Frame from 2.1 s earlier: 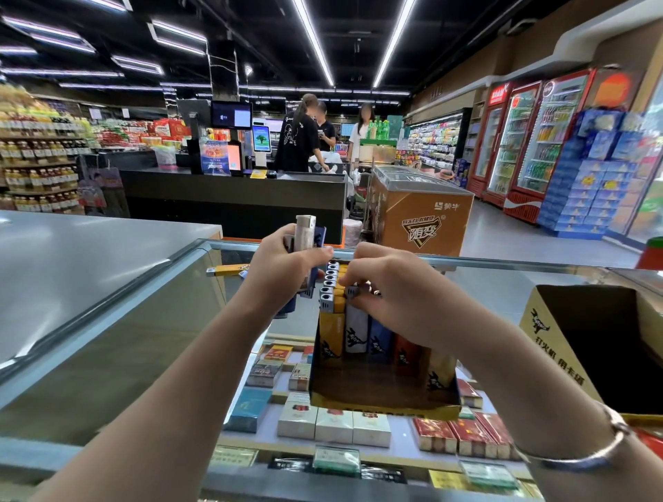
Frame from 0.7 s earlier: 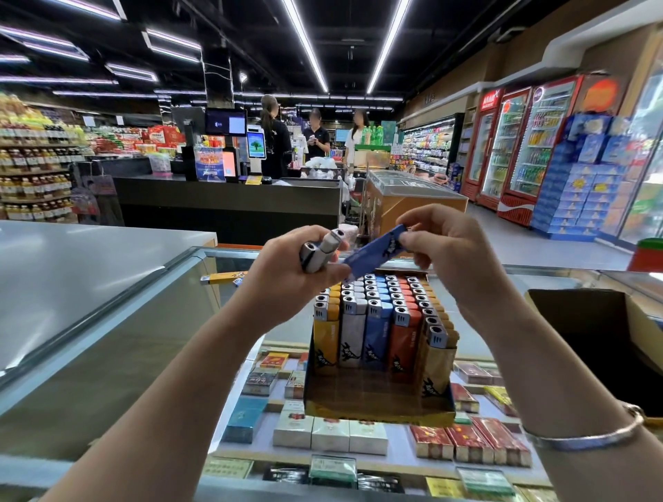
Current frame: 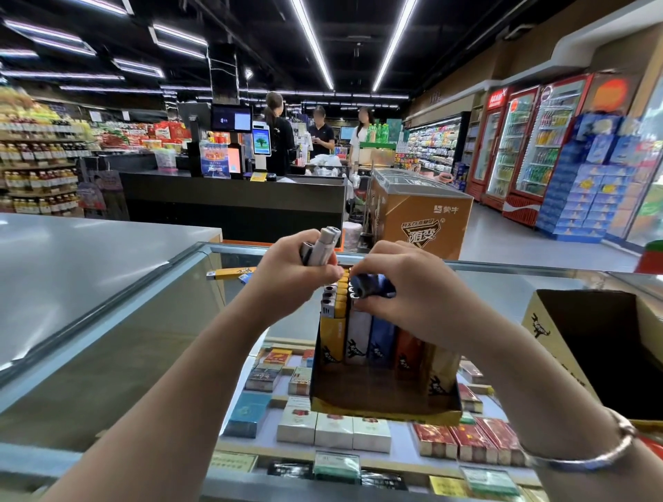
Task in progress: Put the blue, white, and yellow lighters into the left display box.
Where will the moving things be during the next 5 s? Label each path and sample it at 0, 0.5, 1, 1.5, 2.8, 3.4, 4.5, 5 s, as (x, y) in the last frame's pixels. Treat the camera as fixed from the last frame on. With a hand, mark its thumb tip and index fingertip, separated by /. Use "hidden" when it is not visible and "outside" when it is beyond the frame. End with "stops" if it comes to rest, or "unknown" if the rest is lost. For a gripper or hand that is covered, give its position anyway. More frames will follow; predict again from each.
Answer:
blue lighter: (371, 285) (394, 292) (380, 318) (387, 336) stops
white lighter: (322, 249) (329, 258) (331, 258) (333, 257) (385, 255) (363, 322) (364, 341) (364, 341)
blue lighter: (307, 253) (313, 259) (313, 259) (315, 260) (321, 248) (292, 242) (330, 243) (353, 238)
left hand: (342, 271)/(332, 270) (349, 280)/(340, 274) (351, 279)/(342, 276) (351, 277)/(342, 274) (368, 242)/(350, 248) (315, 224)/(312, 257) (320, 205)/(317, 221) (343, 232)/(326, 233)
right hand: (348, 296)/(341, 271) (368, 259)/(382, 250) (376, 306)/(351, 281) (375, 321)/(356, 307) (404, 234)/(401, 232) (356, 286)/(344, 282) (345, 266)/(351, 244) (370, 251)/(374, 223)

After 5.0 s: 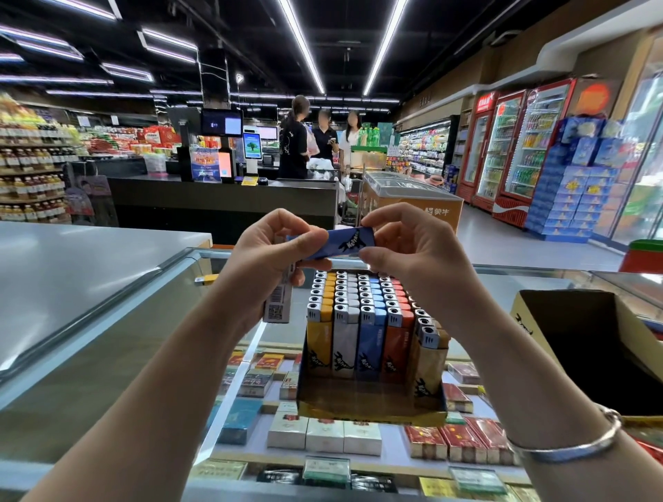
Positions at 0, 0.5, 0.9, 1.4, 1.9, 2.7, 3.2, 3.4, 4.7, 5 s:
blue lighter: (338, 242) (341, 247) (370, 296) (369, 345) (371, 350) stops
white lighter: (279, 295) (286, 298) (307, 274) (309, 277) (309, 277) (336, 266) (365, 266) (354, 296) (345, 352) (345, 352)
left hand: (327, 237)/(311, 238) (343, 257)/(323, 233) (352, 291)/(343, 268) (356, 297)/(350, 274) (356, 296)/(350, 275) (362, 287)/(350, 194) (352, 339)/(352, 235) (341, 355)/(357, 261) (298, 259)/(308, 223) (270, 274)/(264, 258)
right hand: (355, 255)/(358, 228) (352, 271)/(347, 226) (364, 276)/(362, 262) (352, 335)/(355, 314) (357, 341)/(366, 320) (330, 260)/(339, 253) (380, 236)/(383, 221) (351, 272)/(349, 255) (370, 267)/(371, 275) (365, 273)/(373, 283)

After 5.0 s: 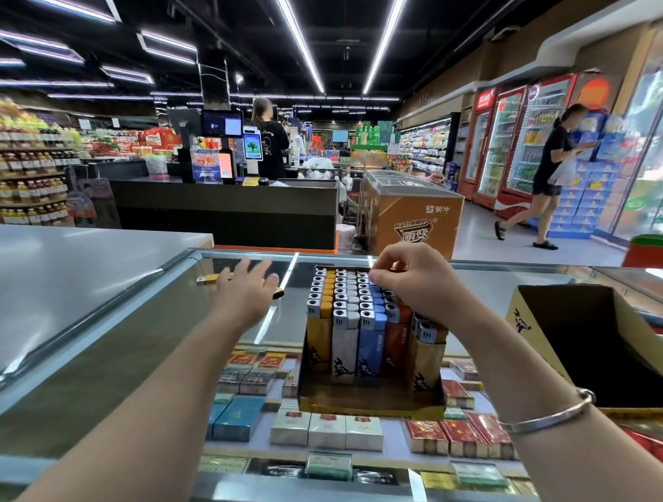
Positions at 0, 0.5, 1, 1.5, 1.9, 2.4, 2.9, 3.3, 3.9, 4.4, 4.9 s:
yellow lighter: (273, 292) (272, 293) (270, 293) (243, 270) (245, 275) (306, 232) (333, 230) (336, 244) (319, 337) (318, 344) (317, 345)
yellow lighter: (210, 278) (210, 278) (210, 278) (244, 268) (243, 272) (283, 221) (282, 222) (273, 240) (294, 244) (295, 240) (312, 245)
blue lighter: hidden hidden hidden hidden hidden (273, 291) (293, 307) (271, 303) (283, 299) (283, 296) (288, 282)
left hand: (271, 273)/(264, 257) (283, 282)/(268, 290) (255, 298)/(251, 269) (223, 280)/(223, 270) (238, 289)/(231, 278) (319, 238)/(309, 242) (338, 230)/(341, 248) (305, 238)/(306, 257) (304, 237)/(313, 270) (306, 238)/(316, 262) (342, 264)/(333, 250)
right hand: (364, 270)/(372, 280) (364, 270)/(372, 280) (364, 272)/(373, 283) (364, 273)/(372, 282) (364, 272)/(372, 281) (360, 261)/(362, 261) (328, 264)/(350, 245) (358, 240)/(355, 204) (312, 321)/(298, 304) (309, 319)/(295, 310) (345, 236)/(356, 225)

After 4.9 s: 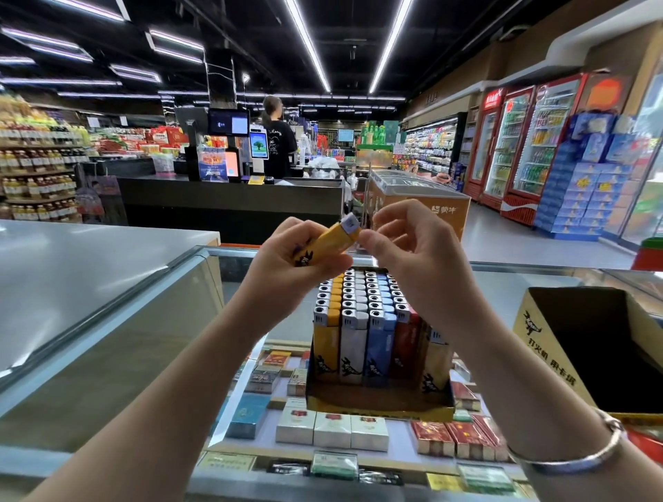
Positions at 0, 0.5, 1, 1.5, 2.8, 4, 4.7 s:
yellow lighter: (327, 243) (364, 251) (326, 344) (324, 352) stops
blue lighter: (296, 280) (301, 266) (288, 299) (288, 302) (383, 253) (379, 356) (379, 354)
left hand: (352, 263)/(343, 249) (341, 277)/(339, 261) (332, 287)/(333, 272) (339, 294)/(337, 271) (355, 333)/(372, 259) (351, 358)/(378, 283) (343, 358)/(348, 251)
right hand: (355, 235)/(367, 224) (384, 217)/(385, 204) (308, 321)/(300, 304) (306, 330)/(296, 315) (409, 234)/(409, 224) (368, 339)/(359, 333) (420, 268)/(425, 274)

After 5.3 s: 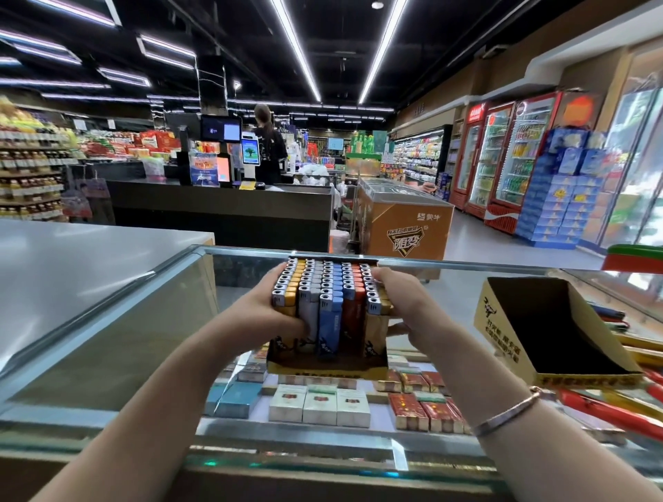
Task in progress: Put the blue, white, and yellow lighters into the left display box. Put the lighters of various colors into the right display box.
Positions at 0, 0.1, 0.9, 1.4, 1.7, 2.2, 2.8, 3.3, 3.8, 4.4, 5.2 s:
cardboard display box filled with lighters: (329, 323) (308, 319) (239, 309) (241, 309) (241, 310) (242, 310) (241, 307) (240, 309) (237, 309) (229, 305) (229, 305)
empty yellow cardboard display box: (549, 331) (549, 331) (549, 331) (549, 331) (549, 331) (549, 331) (549, 331) (549, 331) (549, 331) (535, 334) (474, 309)
orange-red lighter: hidden hidden (358, 293) (345, 291) (355, 325) (346, 315) (252, 290) (256, 309) (251, 310) stops
left hand: (305, 334)/(309, 268) (283, 333)/(291, 266) (215, 271)/(222, 268) (216, 271)/(210, 262) (215, 271)/(206, 259) (215, 273)/(208, 263) (216, 274)/(202, 258) (215, 273)/(203, 260) (210, 269)/(204, 257) (395, 287)/(398, 265) (455, 317)/(434, 288)
right hand: (371, 269)/(357, 286) (350, 268)/(337, 283) (301, 261)/(286, 277) (351, 293)/(353, 293) (348, 305)/(326, 288) (322, 308)/(323, 298) (244, 264)/(235, 251) (246, 281)/(247, 279) (276, 265)/(275, 274) (489, 237)/(498, 227) (508, 318)/(510, 315)

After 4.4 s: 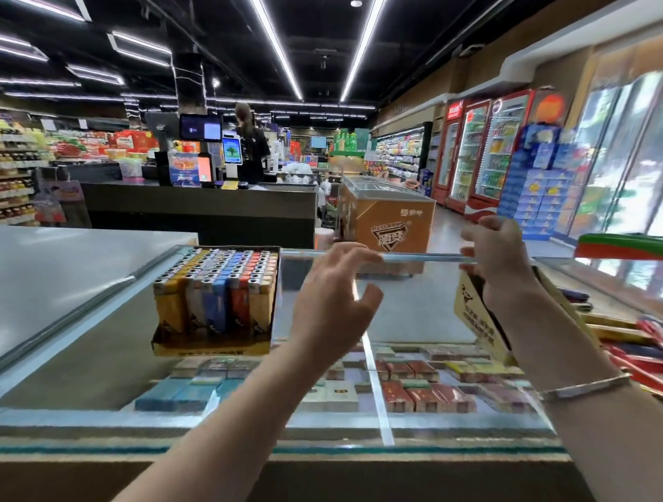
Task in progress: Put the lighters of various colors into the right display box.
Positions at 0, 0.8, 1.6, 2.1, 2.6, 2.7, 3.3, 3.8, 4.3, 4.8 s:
empty yellow cardboard display box: (508, 316) (454, 296) (396, 308) (401, 309) (399, 309) (400, 309) (400, 310) (399, 310) (399, 311) (395, 315)
bright red lighter: hidden (572, 380) (572, 380) (555, 345) hidden hidden hidden hidden hidden hidden
bunch of red and yellow lighters: hidden (615, 327) (615, 327) (615, 327) (580, 320) (577, 319) (575, 319) (550, 305) (551, 318) (548, 298)
left hand: (378, 277)/(380, 256) (435, 303)/(415, 277) (353, 320)/(347, 275) (362, 320)/(353, 277) (361, 309)/(356, 278) (360, 310)/(356, 276) (360, 311)/(358, 278) (359, 310)/(355, 279) (357, 312)/(355, 279) (352, 320)/(350, 263)
right hand: (464, 227)/(473, 218) (484, 303)/(485, 300) (563, 399)/(533, 354) (533, 362)/(527, 340) (588, 317)/(571, 307) (584, 325)/(567, 312) (576, 332)/(570, 312) (533, 304)/(550, 303) (525, 318)/(536, 318) (533, 310)/(538, 300)

